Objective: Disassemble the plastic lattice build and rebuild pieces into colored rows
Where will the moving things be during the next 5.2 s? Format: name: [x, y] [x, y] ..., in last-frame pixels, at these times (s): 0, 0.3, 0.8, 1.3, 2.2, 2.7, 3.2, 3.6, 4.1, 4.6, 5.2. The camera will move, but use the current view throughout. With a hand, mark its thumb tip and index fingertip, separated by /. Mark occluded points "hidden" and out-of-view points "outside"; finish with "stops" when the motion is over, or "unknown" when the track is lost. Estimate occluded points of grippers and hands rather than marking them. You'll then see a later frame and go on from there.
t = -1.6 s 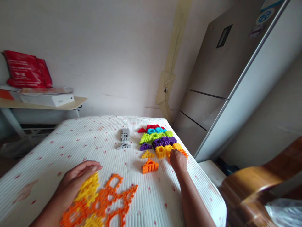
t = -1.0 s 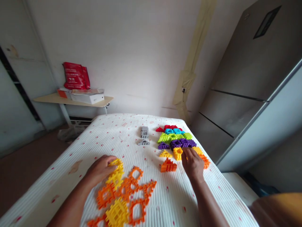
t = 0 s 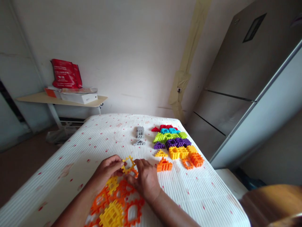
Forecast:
yellow square frame with round hole: [128, 165] [130, 164] [167, 146] [174, 151] stops
yellow four-pane window tile: hidden hidden hidden hidden hidden [112, 171] [113, 170] [113, 168] [113, 168] [118, 162] [127, 159]
left hand: [124, 162]/[121, 166] [126, 163]/[123, 168] [121, 159]/[124, 160] [121, 159]/[123, 161] [120, 159]/[121, 161] [108, 170]/[112, 162] [105, 174]/[113, 164] [105, 170]/[113, 163] [107, 173]/[110, 166] [111, 161]/[113, 158] [122, 161]/[122, 152]
right hand: [127, 176]/[133, 165] [132, 173]/[134, 163] [168, 150]/[170, 146] [176, 153]/[178, 152] [175, 151]/[178, 149] [175, 150]/[175, 150] [175, 151]/[173, 151] [174, 152]/[173, 152] [173, 153]/[171, 153] [168, 154]/[166, 154] [130, 169]/[131, 150]

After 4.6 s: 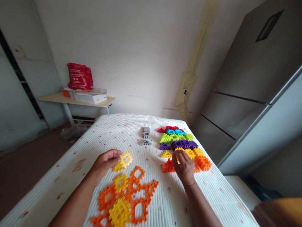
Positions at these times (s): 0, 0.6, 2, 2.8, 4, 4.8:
yellow four-pane window tile: [126, 160] [135, 158] [180, 144] [190, 152] hidden hidden
solid yellow square tile: [118, 168] [118, 168] [118, 168] [118, 168] [127, 163] [142, 163]
left hand: [120, 159]/[121, 155] [130, 159]/[130, 151] [124, 152]/[125, 154] [127, 153]/[125, 155] [127, 158]/[126, 159] [139, 167]/[140, 163]
right hand: [175, 155]/[172, 155] [138, 168]/[139, 149] [180, 147]/[181, 142] [192, 156]/[193, 156] [162, 161]/[158, 160] [143, 167]/[145, 159]

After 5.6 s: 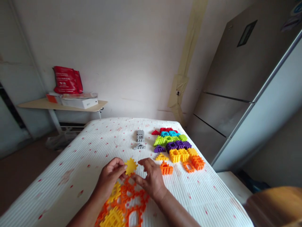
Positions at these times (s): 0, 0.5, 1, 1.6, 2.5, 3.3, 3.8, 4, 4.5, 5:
solid yellow square tile: [131, 166] [133, 166] [190, 146] [194, 150] [193, 152] hidden hidden hidden hidden hidden
orange square frame tile: [132, 179] [132, 179] [132, 179] [132, 179] [132, 179] [132, 180] [130, 174] [129, 171] [136, 170] [175, 156]
left hand: [127, 165]/[123, 168] [129, 167]/[124, 169] [122, 161]/[120, 156] [122, 162]/[120, 156] [123, 162]/[122, 157] [131, 184]/[133, 174] unknown
right hand: [134, 176]/[138, 164] [133, 178]/[137, 164] [188, 147]/[190, 144] [194, 153]/[196, 151] [194, 154]/[196, 151] [175, 151]/[172, 149] [151, 168]/[149, 165] [144, 172]/[144, 165] [136, 179]/[138, 166] [175, 164]/[176, 156]

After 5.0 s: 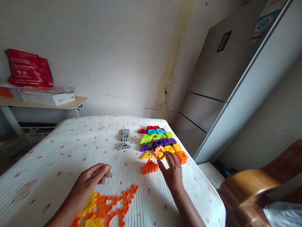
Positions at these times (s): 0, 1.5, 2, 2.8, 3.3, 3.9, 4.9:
orange square frame tile: [160, 153] hidden hidden [173, 162] stops
orange triangle tile: [130, 194] [129, 194] [128, 189] [118, 173] [126, 177] [149, 164] [152, 163]
left hand: [110, 167]/[110, 173] [125, 200]/[136, 187] [122, 196]/[135, 179] [118, 174]/[121, 165] [120, 178]/[123, 173] [122, 179]/[124, 170] [121, 179]/[123, 173]
right hand: [160, 161]/[161, 153] [167, 167]/[165, 169] [167, 168]/[164, 171] [124, 184]/[125, 177] [136, 181]/[129, 178] [148, 170]/[148, 161] [153, 166]/[154, 161]

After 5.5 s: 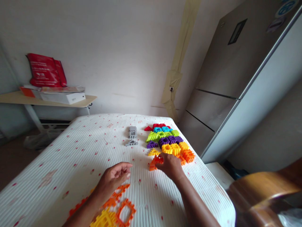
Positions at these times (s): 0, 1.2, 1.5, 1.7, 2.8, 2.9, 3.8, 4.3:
orange triangle tile: [122, 190] [126, 172] [128, 168] [131, 167] [160, 158] [160, 158] [158, 160] [157, 162]
left hand: [130, 173]/[131, 168] [121, 167]/[124, 165] [122, 172]/[128, 165] [122, 171]/[127, 166] [126, 172]/[128, 169] [126, 172]/[128, 169] [127, 172]/[128, 170] [114, 161]/[115, 160]
right hand: [159, 164]/[160, 161] [135, 175]/[130, 177] [138, 170]/[133, 162] [137, 171]/[133, 163] [162, 163]/[160, 158] [161, 162]/[159, 158] [161, 164]/[158, 159] [141, 195]/[139, 184]

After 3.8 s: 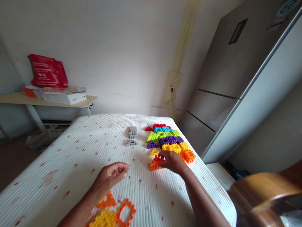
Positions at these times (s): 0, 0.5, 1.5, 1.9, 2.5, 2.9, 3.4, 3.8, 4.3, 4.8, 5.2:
orange square frame tile: [126, 213] [126, 213] [156, 190] [155, 191] [181, 159] [181, 160] stops
orange triangle tile: [109, 201] [109, 201] [109, 201] [109, 201] [109, 201] [109, 201] [109, 201] [111, 194] [127, 178] [128, 178] [126, 181]
yellow open lattice square tile: hidden [99, 194] [99, 194] [99, 194] [99, 194] [99, 194] [99, 195] [104, 187] [105, 184] stops
left hand: [127, 172]/[128, 170] [115, 161]/[116, 160] [111, 160]/[111, 159] [108, 159]/[107, 157] [93, 158]/[91, 155] [83, 164]/[82, 162] [90, 197]/[95, 190] [97, 187]/[103, 181] [92, 171]/[94, 169] stops
right hand: [161, 164]/[158, 159] [141, 195]/[139, 184] [160, 188]/[159, 179] [158, 200]/[158, 189] [183, 164]/[182, 162] [180, 164]/[181, 162] [146, 189]/[141, 190] [119, 195]/[117, 193] [127, 184]/[125, 175] [128, 190]/[129, 177] [123, 193]/[128, 178]

